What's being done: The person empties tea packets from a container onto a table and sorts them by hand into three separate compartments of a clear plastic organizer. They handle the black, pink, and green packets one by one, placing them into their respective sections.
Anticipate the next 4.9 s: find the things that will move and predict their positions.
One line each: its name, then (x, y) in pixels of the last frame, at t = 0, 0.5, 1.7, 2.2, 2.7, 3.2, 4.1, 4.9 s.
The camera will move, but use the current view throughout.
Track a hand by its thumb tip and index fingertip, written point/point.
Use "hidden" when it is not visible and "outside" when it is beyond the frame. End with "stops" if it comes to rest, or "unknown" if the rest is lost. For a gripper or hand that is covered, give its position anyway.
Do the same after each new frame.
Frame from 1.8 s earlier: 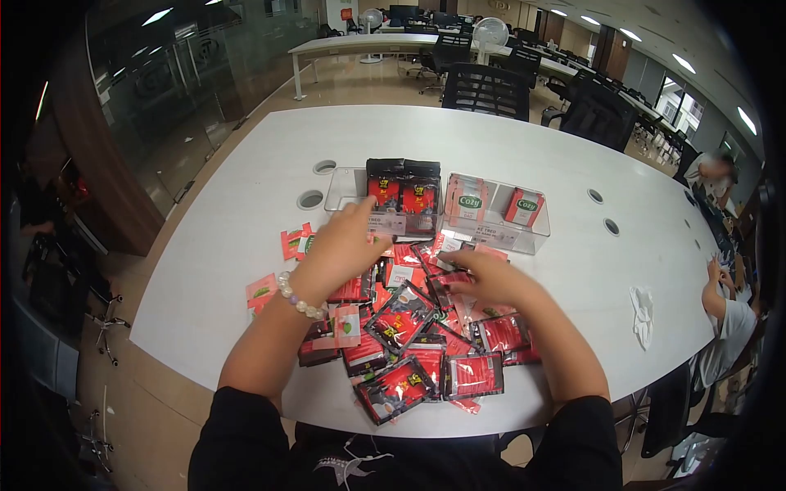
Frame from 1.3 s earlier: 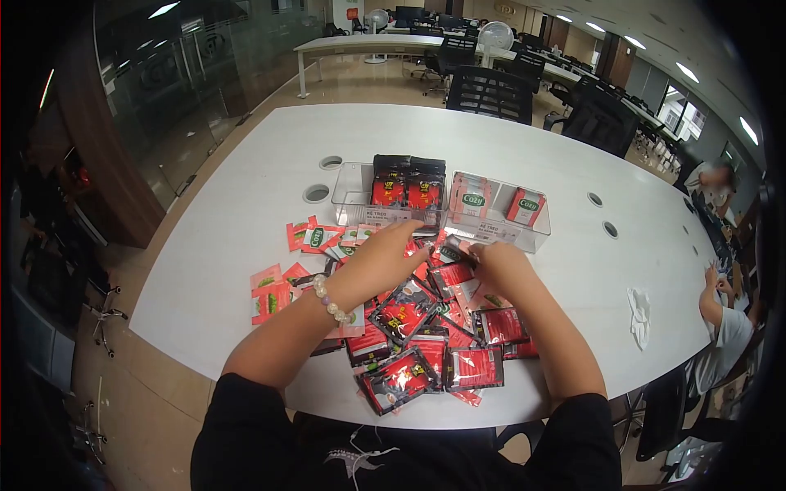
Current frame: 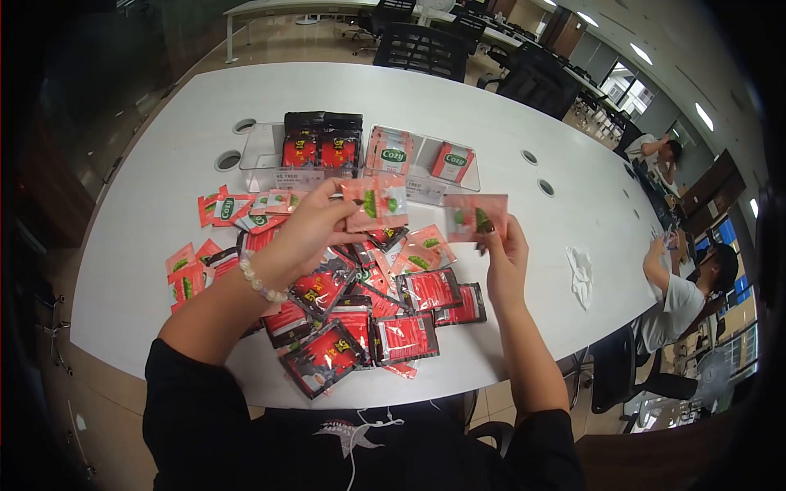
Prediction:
pink tea packet: (375, 203) (340, 171) (348, 209) (365, 213) (352, 205) (335, 188) (422, 189) hidden
pink tea packet: (475, 217) (421, 149) (404, 191) (357, 195) (348, 193) (339, 185) (422, 189) hidden
pink tea packet: (430, 244) (430, 244) (430, 244) (429, 239) (429, 233) (369, 206) (424, 191) hidden
left hand: (352, 202)/(358, 190) (320, 180)/(331, 164) (341, 203)/(345, 187) (362, 208)/(368, 186) (348, 203)/(355, 185) (334, 215)/(343, 190) (386, 200)/(396, 187) (394, 165)/(417, 170)
right hand: (484, 227)/(478, 214) (424, 169)/(430, 154) (420, 188)/(422, 178) (393, 195)/(406, 197) (429, 225)/(433, 225) (358, 226)/(358, 200) (440, 196)/(393, 173) (545, 197)/(534, 187)

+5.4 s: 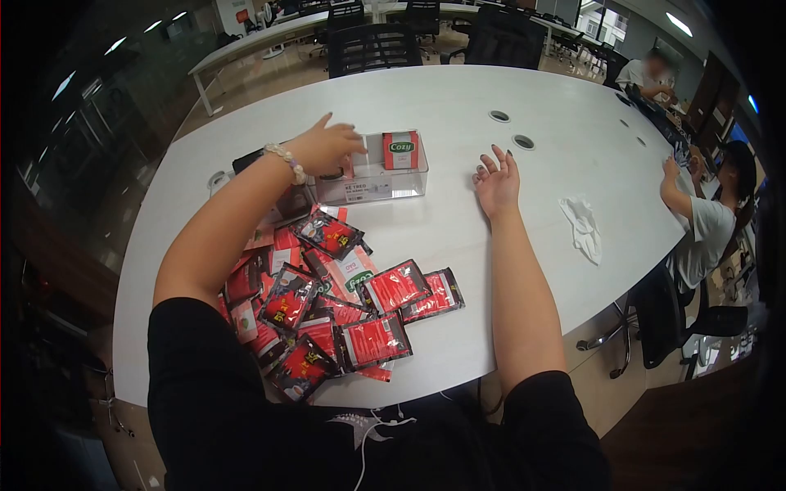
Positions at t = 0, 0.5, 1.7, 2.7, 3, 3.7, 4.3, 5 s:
black and red packet: (329, 232) (328, 230) (330, 224) (233, 185) (252, 182) (256, 187) (287, 185) (284, 187)
black and red packet: (397, 286) (397, 286) (340, 243) (232, 185) (251, 182) (247, 192) stops
black and red packet: (434, 296) (434, 296) (434, 296) (434, 296) (434, 296) (434, 296) (434, 296) (392, 247)
black and red packet: (290, 297) (290, 297) (290, 297) (290, 297) (290, 297) (290, 297) (290, 297) (280, 269)
left hand: (335, 166)/(359, 153) (317, 240)/(313, 205) (328, 236)/(326, 223) (227, 183)/(227, 177) (258, 202)/(253, 186) (255, 197)/(249, 172) (282, 191)/(288, 174) (284, 259)/(280, 224)
right hand: (506, 153)/(493, 148) (446, 164)/(441, 178) (359, 267)/(353, 234) (361, 249)/(362, 207) (360, 261)/(354, 218) (368, 266)/(351, 221) (371, 268)/(353, 226) (402, 263)/(394, 248)

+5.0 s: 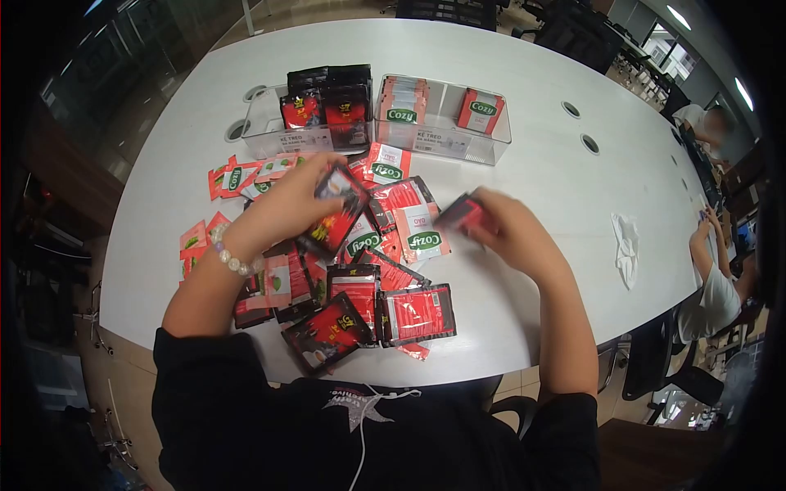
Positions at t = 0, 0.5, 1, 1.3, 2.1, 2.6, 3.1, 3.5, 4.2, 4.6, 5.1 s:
black and red packet: (464, 216) (441, 213) (418, 214) (405, 242) (303, 109) (304, 110) (311, 100) (297, 112) stops
black and red packet: (333, 212) (392, 205) (408, 207) (396, 237) (303, 109) (304, 110) (311, 100) (298, 112) stops
pink Cozy tea packet: (421, 232) (421, 232) (421, 232) (421, 232) (421, 232) (421, 232) (421, 232) (421, 232) (416, 231) (415, 237) (453, 175)
pink tea packet: (285, 164) (285, 164) (285, 164) (285, 164) (285, 164) (285, 164) (285, 164) (285, 164) (285, 164) (296, 167) (327, 135)
left hand: (336, 200)/(339, 158) (385, 224)/(377, 204) (383, 230)/(386, 186) (374, 260)/(389, 227) (283, 134)/(276, 120) (295, 111)/(285, 89) (296, 97)/(288, 96) (282, 130)/(280, 122) (349, 210)/(356, 186) (295, 177)/(282, 163) (310, 149)/(303, 149)
right hand: (473, 238)/(470, 219) (450, 241)/(438, 217) (424, 230)/(445, 187) (414, 259)/(413, 227) (452, 209)/(462, 164) (464, 199)/(474, 157) (469, 199)/(478, 153) (467, 200)/(475, 156) (430, 260)/(423, 216) (437, 238)/(438, 205) (477, 189)/(468, 178)

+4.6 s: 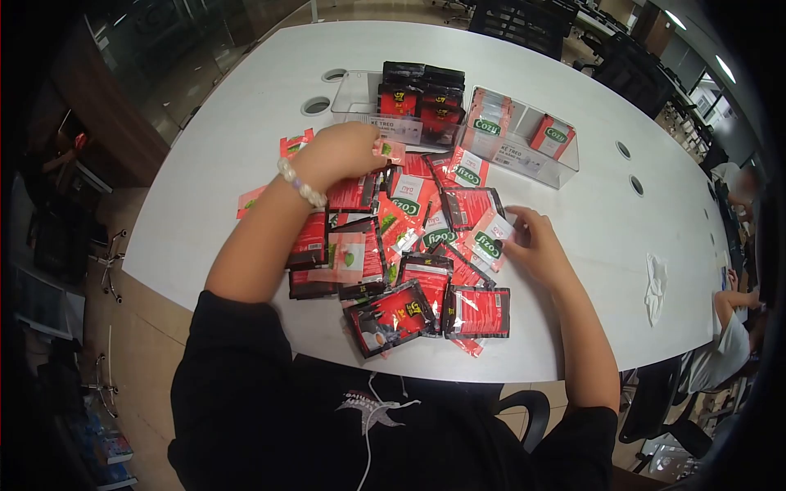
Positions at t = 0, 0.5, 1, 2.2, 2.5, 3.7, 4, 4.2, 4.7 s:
pink Cozy tea packet: (490, 239) (538, 189) (518, 215) (499, 229) (496, 232) (509, 235) (501, 238) (499, 235) (487, 202)
pink tea packet: (387, 151) (427, 128) (490, 210) (484, 225) (482, 229) (498, 233) (493, 236) (491, 233) (482, 202)
left hand: (385, 160)/(371, 144) (410, 136)/(401, 135) (478, 210)/(469, 175) (479, 229)/(511, 190) (478, 246)/(495, 216) (483, 249)/(518, 223) (476, 248)/(500, 222) (478, 241)/(505, 210) (459, 199)/(476, 184)
right hand: (505, 245)/(511, 215) (553, 205)/(546, 195) (522, 227)/(521, 210) (498, 257)/(505, 225) (494, 252)/(506, 205) (503, 251)/(506, 225) (497, 252)/(503, 230) (501, 249)/(505, 231) (496, 250)/(512, 191)

